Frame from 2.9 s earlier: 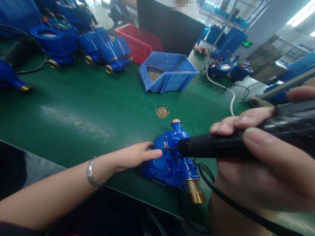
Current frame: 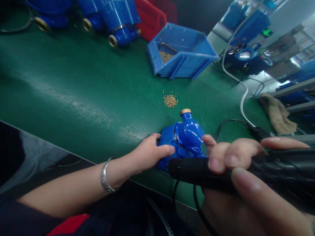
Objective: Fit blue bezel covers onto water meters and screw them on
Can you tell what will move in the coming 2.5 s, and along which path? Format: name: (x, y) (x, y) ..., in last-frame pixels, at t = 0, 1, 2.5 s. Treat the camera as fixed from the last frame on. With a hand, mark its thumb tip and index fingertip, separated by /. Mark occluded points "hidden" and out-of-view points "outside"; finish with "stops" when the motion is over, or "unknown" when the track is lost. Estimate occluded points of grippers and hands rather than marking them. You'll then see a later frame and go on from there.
blue water meter: (181, 143) (197, 150) (200, 169)
black electric screwdriver: (249, 174) hidden (264, 159)
left hand: (175, 148)/(166, 137) (195, 140)/(180, 115) (218, 168)/(222, 158)

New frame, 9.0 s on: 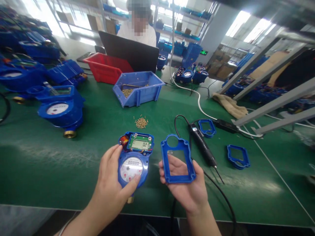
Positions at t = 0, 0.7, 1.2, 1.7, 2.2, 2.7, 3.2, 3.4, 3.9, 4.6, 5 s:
blue water meter: (134, 163) (132, 152) (132, 152) (132, 152) (132, 152) (134, 160) (136, 168) stops
blue bezel cover: (177, 161) (161, 180) (151, 191) (140, 187) (165, 160) (167, 125) (168, 129) (168, 130) (169, 131) (167, 131) (150, 126)
left hand: (135, 170)/(122, 147) (153, 157)/(153, 147) (151, 200)/(145, 160) (144, 200)/(131, 159) (122, 142)/(119, 120) (135, 151)/(131, 127) (154, 169)/(151, 142) (154, 169)/(151, 142) (154, 161)/(150, 142) (147, 154)/(142, 152) (126, 150)/(128, 130)
right hand: (192, 158)/(167, 157) (175, 175)/(148, 175) (156, 224)/(141, 187) (139, 224)/(124, 198) (171, 183)/(164, 148) (171, 134)/(165, 122) (172, 140)/(166, 125) (173, 141)/(167, 126) (174, 143)/(167, 127) (171, 142)/(166, 126) (149, 141)/(153, 120)

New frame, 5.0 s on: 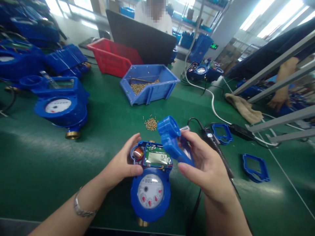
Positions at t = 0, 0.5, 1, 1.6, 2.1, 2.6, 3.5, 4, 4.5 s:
blue water meter: (151, 180) (151, 181) (151, 181) (152, 182) (154, 180) (152, 181) (161, 176) (158, 182) (160, 183)
blue bezel cover: (176, 141) (155, 157) (153, 156) (152, 155) (155, 156) (153, 157) hidden hidden hidden
left hand: (144, 168)/(139, 135) (144, 179)/(146, 143) (142, 180)/(147, 143) (150, 162)/(145, 144) (149, 162)/(146, 144) (148, 163)/(146, 144) (138, 172)/(134, 146) (148, 183)/(154, 184) (153, 193)/(156, 178)
right hand: (177, 163)/(180, 133) (164, 170)/(155, 146) (161, 171)/(153, 146) (157, 173)/(152, 147) (164, 138)/(154, 147) (162, 138)/(155, 146) (175, 198)/(185, 177) (184, 228)/(182, 209) (173, 197)/(164, 193)

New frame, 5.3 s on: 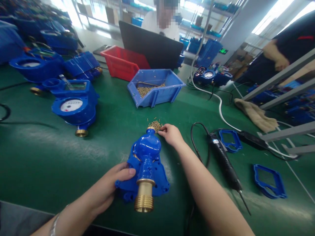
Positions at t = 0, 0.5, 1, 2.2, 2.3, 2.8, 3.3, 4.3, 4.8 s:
blue water meter: (145, 167) (143, 165) (144, 163) (143, 164) (142, 164) (142, 165) (160, 175) stops
black electric screwdriver: (225, 162) (225, 162) (225, 162) (225, 162) (225, 162) (225, 162) (276, 147) (222, 141) (235, 145)
left hand: (137, 169)/(143, 168) (137, 167)/(140, 169) (137, 166)/(142, 164) (136, 167)/(143, 166) (136, 168)/(142, 166) (137, 166)/(142, 166) (156, 176)/(161, 171) (155, 174)/(155, 166) (156, 176)/(158, 172)
right hand: (158, 129)/(161, 130) (164, 131)/(163, 132) (160, 157)/(156, 160) (168, 183)/(170, 188) (167, 183)/(167, 187) (188, 158)/(190, 151) (248, 153)/(251, 138) (193, 147)/(203, 135) (206, 150)/(220, 127)

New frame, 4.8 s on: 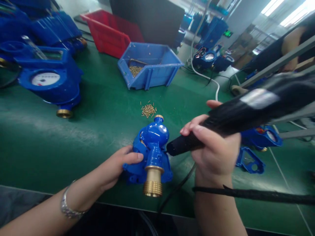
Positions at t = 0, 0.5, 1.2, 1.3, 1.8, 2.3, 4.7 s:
blue water meter: (152, 154) (150, 153) (152, 158) (152, 159) (154, 153) (153, 155) (157, 161)
black electric screwdriver: (234, 118) (270, 190) (226, 171) (226, 172) (287, 202) (188, 189) hidden
left hand: (146, 155)/(149, 152) (145, 156)/(150, 151) (148, 156)/(148, 149) (148, 156)/(148, 149) (148, 156)/(152, 152) (148, 158)/(153, 154) (144, 99)/(141, 101)
right hand: (200, 126)/(218, 101) (265, 174)/(304, 141) (207, 165)/(225, 149) (207, 165)/(225, 149) (270, 188)/(300, 140) (184, 210)/(161, 187) unknown

